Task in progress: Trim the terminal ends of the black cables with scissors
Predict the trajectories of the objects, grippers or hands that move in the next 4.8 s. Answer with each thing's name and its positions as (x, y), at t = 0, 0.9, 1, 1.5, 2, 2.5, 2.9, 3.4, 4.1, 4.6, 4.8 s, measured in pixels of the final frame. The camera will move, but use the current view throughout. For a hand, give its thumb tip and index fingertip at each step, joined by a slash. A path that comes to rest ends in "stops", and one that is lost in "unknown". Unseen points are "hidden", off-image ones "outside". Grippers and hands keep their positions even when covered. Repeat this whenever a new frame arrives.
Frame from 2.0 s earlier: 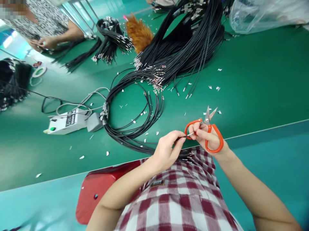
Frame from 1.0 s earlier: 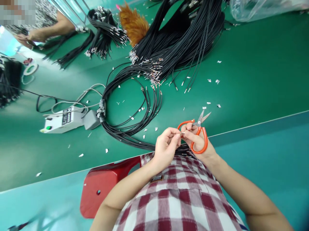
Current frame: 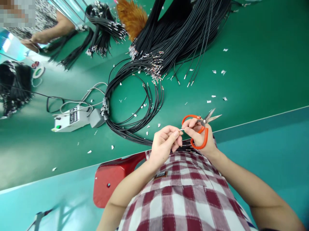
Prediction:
orange-handled scissors: (200, 126) (195, 138) (195, 137) (195, 137) (193, 136) (198, 135) (200, 131) (204, 133) (207, 94) (201, 114) (200, 117)
black cable with stripped end: (177, 132) (172, 130) (173, 130) (174, 129) (173, 129) (172, 130) (181, 138) (185, 144) (177, 126) (177, 125) (175, 123)
left hand: (180, 130)/(182, 134) (180, 127)/(176, 132) (181, 127)/(176, 132) (181, 127)/(176, 132) (181, 127)/(176, 131) (179, 127)/(176, 132) (189, 135)/(185, 142) (193, 144)/(188, 148) (184, 125)/(184, 126) (183, 123)/(181, 126) (181, 122)/(180, 123)
right hand: (183, 127)/(189, 128) (178, 139)/(195, 142) (177, 139)/(195, 142) (178, 141)/(191, 141) (177, 138)/(193, 142) (184, 136)/(192, 138) (189, 134)/(192, 134) (193, 142)/(198, 139) (205, 96)/(206, 94) (182, 120)/(192, 116) (182, 122)/(191, 120)

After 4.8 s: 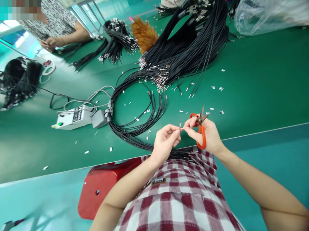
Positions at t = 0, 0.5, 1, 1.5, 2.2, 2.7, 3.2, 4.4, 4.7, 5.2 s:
orange-handled scissors: (200, 126) (196, 133) (192, 134) (191, 135) (210, 108) (195, 117) (209, 98) (206, 119) (204, 120) (202, 122)
left hand: (182, 129)/(181, 130) (183, 129)/(184, 125) (178, 129)/(178, 124) (179, 130)/(180, 125) (178, 129)/(173, 121) (179, 132)/(179, 132) (177, 132)/(180, 132) (143, 115)/(141, 115) (174, 153)/(174, 154) (173, 149)/(168, 147)
right hand: (184, 130)/(192, 128) (182, 133)/(189, 134) (182, 136)/(192, 134) (181, 136)/(192, 136) (215, 92)/(201, 107) (194, 105)/(180, 116) (210, 88)/(194, 97) (193, 120)/(196, 121) (192, 121)/(194, 122) (191, 123)/(193, 126)

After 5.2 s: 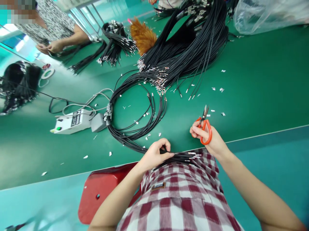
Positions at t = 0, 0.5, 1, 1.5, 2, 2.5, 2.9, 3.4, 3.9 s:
orange-handled scissors: (203, 126) (204, 135) (199, 138) (199, 136) (197, 140) (204, 139) (200, 137) (199, 134) (197, 133)
black cable with stripped end: (167, 152) (182, 145) (180, 142) (179, 143) (177, 143) stops
left hand: (174, 154)/(168, 152) (185, 146)/(186, 145) (185, 140)/(183, 145) (184, 140)/(181, 146) (182, 143)/(180, 144) (181, 145)/(181, 145) (182, 143)/(180, 147) (183, 140)/(181, 147) (181, 143)/(178, 146)
right hand: (192, 128)/(193, 130) (189, 138)/(191, 138) (188, 139)/(189, 138) (185, 139)/(189, 138) (185, 142)/(188, 141) (187, 143)/(192, 140) (184, 140)/(189, 138) (184, 137)/(188, 135) (182, 136)/(186, 134)

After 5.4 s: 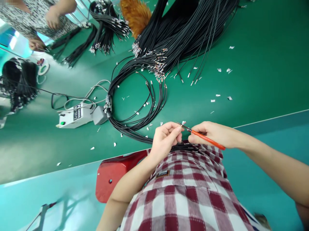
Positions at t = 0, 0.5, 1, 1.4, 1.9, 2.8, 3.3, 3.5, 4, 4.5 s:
orange-handled scissors: (200, 135) (199, 135) (199, 136) (197, 136) (195, 138) (202, 139) (202, 135) (224, 105) (209, 96) (207, 115)
black cable with stripped end: (178, 128) (177, 128) (176, 127) (177, 128) (176, 127) (187, 141) (185, 138) (182, 127) (180, 125) (180, 125)
left hand: (184, 125)/(183, 131) (185, 125)/(183, 132) (181, 125)/(182, 130) (183, 125)/(183, 132) (181, 125)/(181, 131) (195, 142)/(193, 148) (187, 141)/(191, 143) (185, 128)/(183, 130) (188, 124)/(182, 127) (187, 123)/(182, 127)
right hand: (187, 142)/(200, 144) (185, 141)/(199, 143) (186, 140)/(200, 143) (183, 141)/(196, 142) (182, 140)/(194, 141) (200, 138)/(202, 141) (195, 148)/(195, 140) (205, 116)/(211, 112) (203, 97)/(202, 95) (186, 121)/(197, 120)

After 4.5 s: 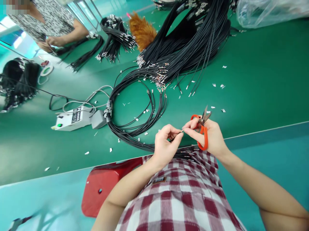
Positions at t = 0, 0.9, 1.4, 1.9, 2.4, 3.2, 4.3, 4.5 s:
orange-handled scissors: (202, 126) (195, 136) (192, 136) (191, 137) (219, 106) (206, 119) (204, 132) (201, 136)
black cable with stripped end: (178, 133) (176, 135) (172, 133) (173, 135) (172, 133) (167, 136) (167, 124) (167, 124)
left hand: (184, 133)/(179, 135) (180, 134)/(183, 127) (177, 131)/(178, 124) (179, 133)/(179, 125) (178, 131)/(173, 131) (130, 105)/(130, 106) (186, 136)/(186, 138) (184, 136)/(183, 138)
right hand: (184, 130)/(194, 130) (184, 135)/(188, 137) (184, 138)/(193, 137) (185, 136)/(194, 137) (223, 96)/(209, 115) (208, 107)/(202, 116) (192, 133)/(194, 133) (189, 136)/(191, 136)

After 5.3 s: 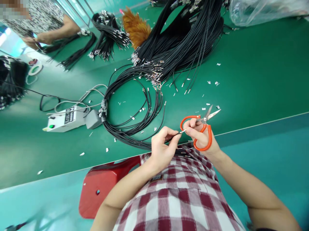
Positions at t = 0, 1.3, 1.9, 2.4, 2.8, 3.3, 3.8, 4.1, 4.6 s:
orange-handled scissors: (201, 127) (187, 131) (183, 126) (182, 127) (191, 127) (186, 126) (193, 138) stops
black cable with stripped end: (176, 135) (167, 130) (164, 129) (162, 128) (169, 129) (168, 130) (170, 132) (173, 134) (174, 134)
left hand: (181, 134)/(177, 137) (174, 128)/(167, 130) (169, 127)/(166, 132) (168, 125)/(167, 129) (175, 128)/(170, 131) (176, 128)/(169, 132) (176, 131)/(170, 133) (178, 133)/(172, 136) (181, 134)/(173, 137)
right hand: (185, 128)/(192, 128) (181, 128)/(191, 130) (177, 125)/(186, 123) (176, 125)/(186, 126) (184, 128)/(191, 123) (185, 122)/(192, 126) (180, 140)/(191, 139) (178, 145)/(191, 145) (179, 144)/(194, 147)

